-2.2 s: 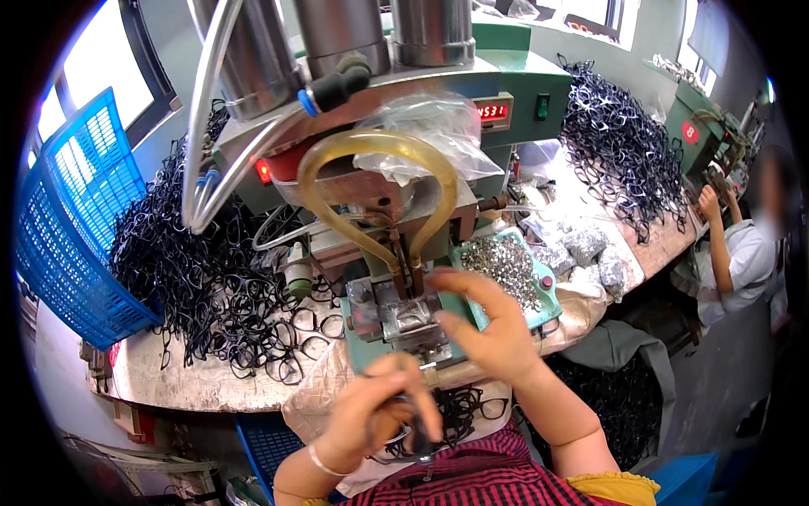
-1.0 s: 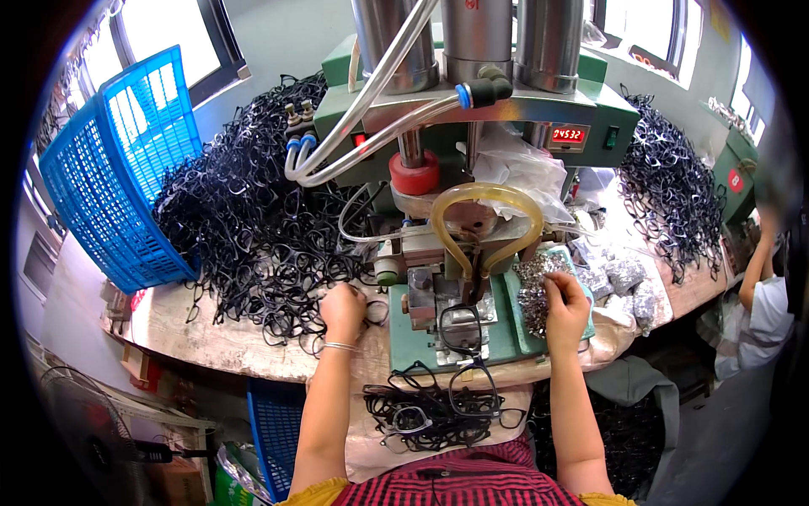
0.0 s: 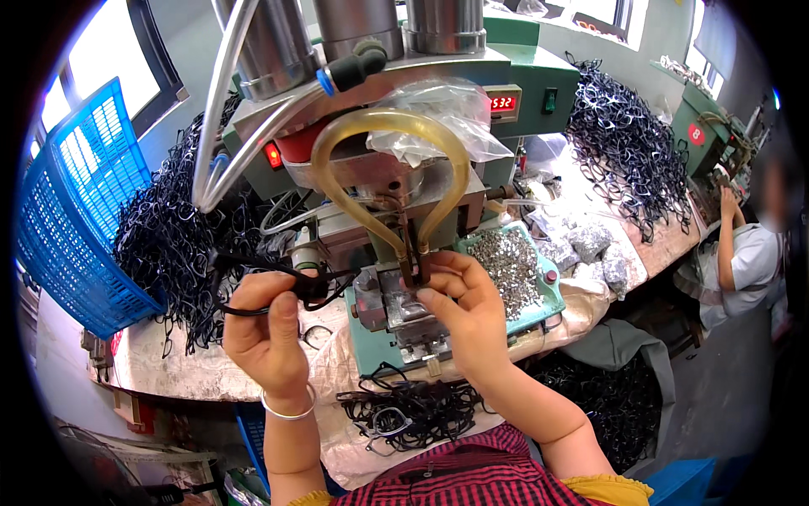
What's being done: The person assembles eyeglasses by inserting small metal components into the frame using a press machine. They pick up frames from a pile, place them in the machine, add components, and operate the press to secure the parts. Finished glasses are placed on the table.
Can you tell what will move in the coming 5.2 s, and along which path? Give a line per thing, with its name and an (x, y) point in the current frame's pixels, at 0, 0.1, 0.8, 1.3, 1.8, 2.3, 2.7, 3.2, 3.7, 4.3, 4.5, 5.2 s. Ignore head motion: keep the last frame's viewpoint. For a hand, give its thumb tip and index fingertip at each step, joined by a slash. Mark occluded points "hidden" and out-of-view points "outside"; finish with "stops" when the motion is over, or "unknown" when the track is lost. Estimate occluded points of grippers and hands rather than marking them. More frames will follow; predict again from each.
black eyeglass frame: (281, 283) (295, 343) (422, 360) (422, 360) (422, 360) (422, 360) hidden hidden hidden hidden hidden hidden
black eyeglass frame: hidden hidden (291, 350) (302, 337) (295, 323) (248, 335) (420, 355) (425, 362) (424, 359) (424, 359) (424, 359) hidden
black eyeglass frame: hidden hidden hidden hidden hidden hidden hidden hidden hidden (251, 280) (230, 284) (414, 339)
left hand: (283, 293)/(282, 288) (312, 320)/(319, 329) (403, 389)/(397, 380) (295, 323)/(287, 326) (276, 297)/(280, 297) (259, 351)/(261, 318) (420, 373)/(427, 359) (414, 394)/(415, 377) (276, 326)/(278, 324) (251, 293)/(251, 286) (213, 283)/(220, 274) (421, 316)/(435, 330)
right hand: (421, 296)/(433, 255) (426, 312)/(430, 270) (501, 262)/(499, 256) (491, 260)/(491, 253) (469, 287)/(467, 275) (420, 294)/(436, 254) (491, 285)/(495, 267) (506, 264)/(507, 257) (488, 260)/(489, 252) (443, 284)/(446, 268) (431, 287)/(445, 254) (501, 281)/(505, 267)

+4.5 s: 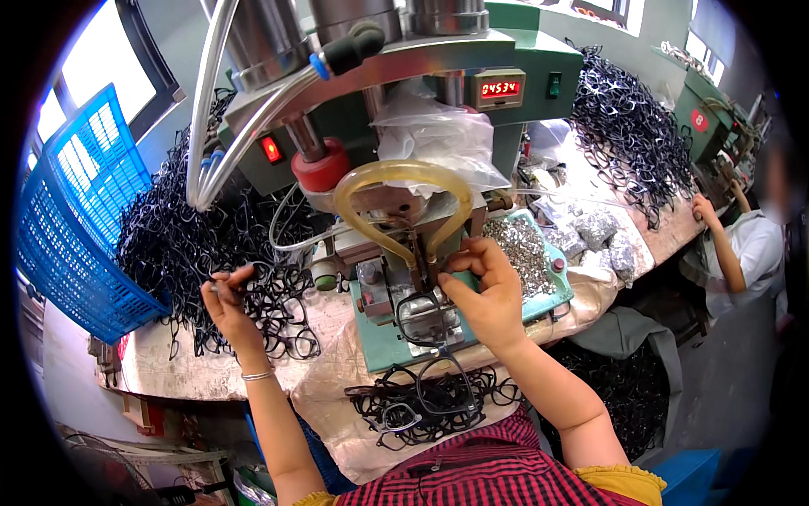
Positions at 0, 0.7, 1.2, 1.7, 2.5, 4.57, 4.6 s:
black eyeglass frame: (235, 283) (424, 333) (431, 352) (431, 352) (431, 352) hidden hidden
black eyeglass frame: hidden (445, 425) (451, 388) (277, 341) (292, 326) (435, 356) (435, 356)
left hand: (217, 283)/(225, 273) (430, 310)/(445, 323) (450, 383)/(484, 366) (219, 333)/(296, 308) (278, 331)/(283, 321) (256, 300)/(259, 303) (259, 292)/(265, 301)
right hand: (440, 279)/(453, 246) (510, 272)/(513, 258) (506, 264)/(507, 257) (520, 247)/(520, 240) (442, 280)/(462, 237) (510, 293)/(511, 284) (486, 289)/(485, 279)

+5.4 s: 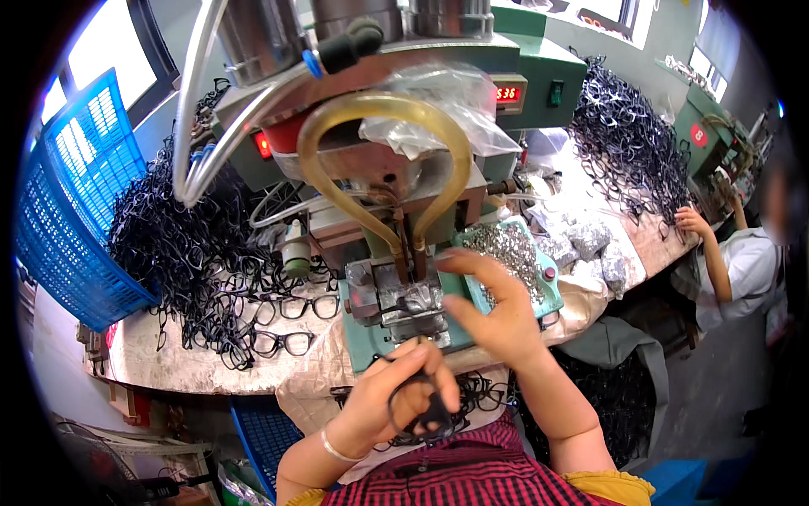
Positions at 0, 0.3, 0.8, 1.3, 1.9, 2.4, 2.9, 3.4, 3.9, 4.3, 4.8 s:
black eyeglass frame: (420, 407) (421, 355) (424, 356) (424, 356) (424, 356) hidden hidden hidden hidden hidden hidden
black eyeglass frame: (282, 342) (282, 342) (282, 342) (290, 337) (271, 324) (389, 345) (433, 351) (424, 356) (424, 356) (424, 356) hidden
black eyeglass frame: hidden hidden hidden hidden hidden hidden (242, 325) (242, 325) (262, 310) (288, 316) (295, 324)
left hand: (414, 344)/(427, 368) (432, 328)/(437, 351) (241, 369)/(231, 365) (282, 331)/(278, 321) (265, 321)/(272, 316) (401, 364)/(406, 355) (422, 364)/(442, 350) (214, 376)/(212, 364) (270, 310)/(268, 299) (288, 316)/(291, 311) (335, 325)/(335, 325)
right hand: (452, 301)/(454, 265) (505, 282)/(507, 277) (554, 271)/(553, 266) (548, 290)/(550, 284) (430, 284)/(445, 249) (446, 306)/(447, 261) (514, 260)/(515, 257) (508, 263)/(507, 255) (535, 288)/(536, 283) (435, 281)/(443, 255) (431, 303)/(435, 265)

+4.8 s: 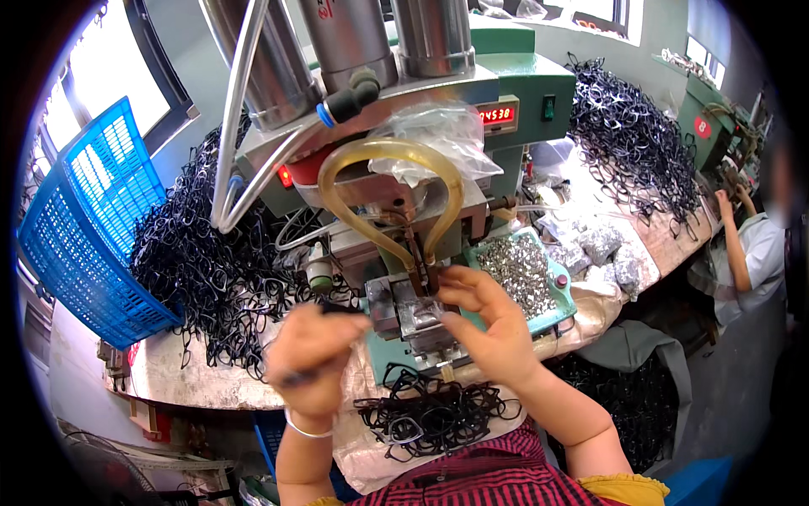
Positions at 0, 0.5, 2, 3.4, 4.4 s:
black eyeglass frame: (316, 342) (448, 363) (440, 366) hidden hidden
black eyeglass frame: (330, 325) (330, 325) (309, 337) (440, 365) (440, 365)
black eyeglass frame: hidden hidden hidden (251, 354) (296, 352)
left hand: (352, 341)/(352, 341) (447, 376)/(454, 362) (298, 344)/(301, 333) (246, 356)/(247, 351) (250, 338)/(285, 335)
right hand: (443, 317)/(446, 282) (511, 275)/(512, 269) (445, 299)/(456, 269) (501, 262)/(502, 254) (442, 298)/(454, 264)

